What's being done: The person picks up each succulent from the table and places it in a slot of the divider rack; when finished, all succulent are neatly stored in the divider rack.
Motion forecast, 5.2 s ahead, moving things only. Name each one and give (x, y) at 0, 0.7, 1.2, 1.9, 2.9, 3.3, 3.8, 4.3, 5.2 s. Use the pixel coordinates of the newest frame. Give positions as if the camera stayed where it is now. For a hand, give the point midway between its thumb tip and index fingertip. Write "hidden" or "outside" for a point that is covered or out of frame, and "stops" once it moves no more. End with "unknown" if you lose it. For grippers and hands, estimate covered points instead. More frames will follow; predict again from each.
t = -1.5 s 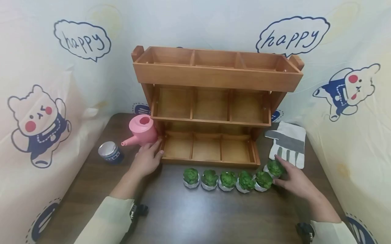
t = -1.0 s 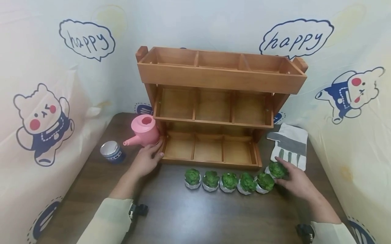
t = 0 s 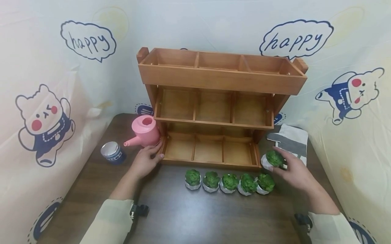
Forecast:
green succulent in white pot: (272, 160) (256, 155) (244, 154) (235, 154) stops
right hand: (266, 158) (249, 152) (237, 152) (228, 152) (231, 155) (235, 155) (243, 159) (251, 168) (256, 182)

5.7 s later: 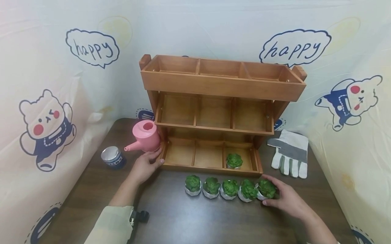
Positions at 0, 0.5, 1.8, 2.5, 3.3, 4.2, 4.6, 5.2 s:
green succulent in white pot: (266, 190) (266, 190) (267, 180) (260, 174) (247, 170) (229, 166) (220, 164) (212, 160)
right hand: (256, 189) (257, 191) (260, 180) (253, 174) (240, 169) (222, 166) (213, 164) (204, 159)

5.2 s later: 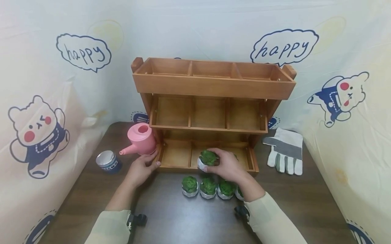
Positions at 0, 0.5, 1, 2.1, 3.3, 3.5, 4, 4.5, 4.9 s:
green succulent in white pot: (207, 161) (202, 159) (200, 157) (199, 159) stops
right hand: (200, 160) (195, 158) (193, 157) (193, 159) (200, 160) (202, 160) (204, 161) (211, 164) (215, 168)

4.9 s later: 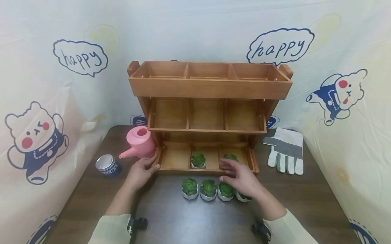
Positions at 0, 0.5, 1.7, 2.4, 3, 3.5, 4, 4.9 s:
green succulent in white pot: (243, 196) (243, 196) (243, 196) (246, 191) (246, 190) (247, 189) (246, 184) (242, 177)
right hand: (214, 169) (221, 172) (232, 183) (236, 190) (237, 190) (239, 188) (240, 184) (235, 177)

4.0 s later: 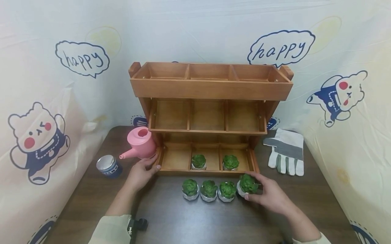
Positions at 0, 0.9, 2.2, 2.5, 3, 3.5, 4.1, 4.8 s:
green succulent in white pot: (247, 185) (242, 178) (219, 172) (212, 171) (204, 170) (197, 169) (187, 167) (179, 164)
right hand: (240, 185) (235, 177) (211, 171) (205, 170) (197, 169) (190, 168) (180, 166) (171, 163)

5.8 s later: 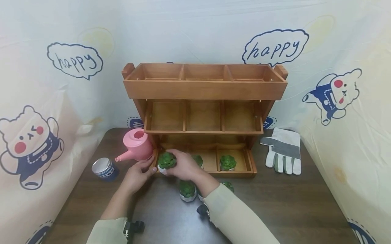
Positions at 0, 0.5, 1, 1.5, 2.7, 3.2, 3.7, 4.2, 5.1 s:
right hand: (159, 161) (158, 159) (157, 160) (158, 162) (166, 161) (170, 162) (176, 165) (185, 172) (208, 182)

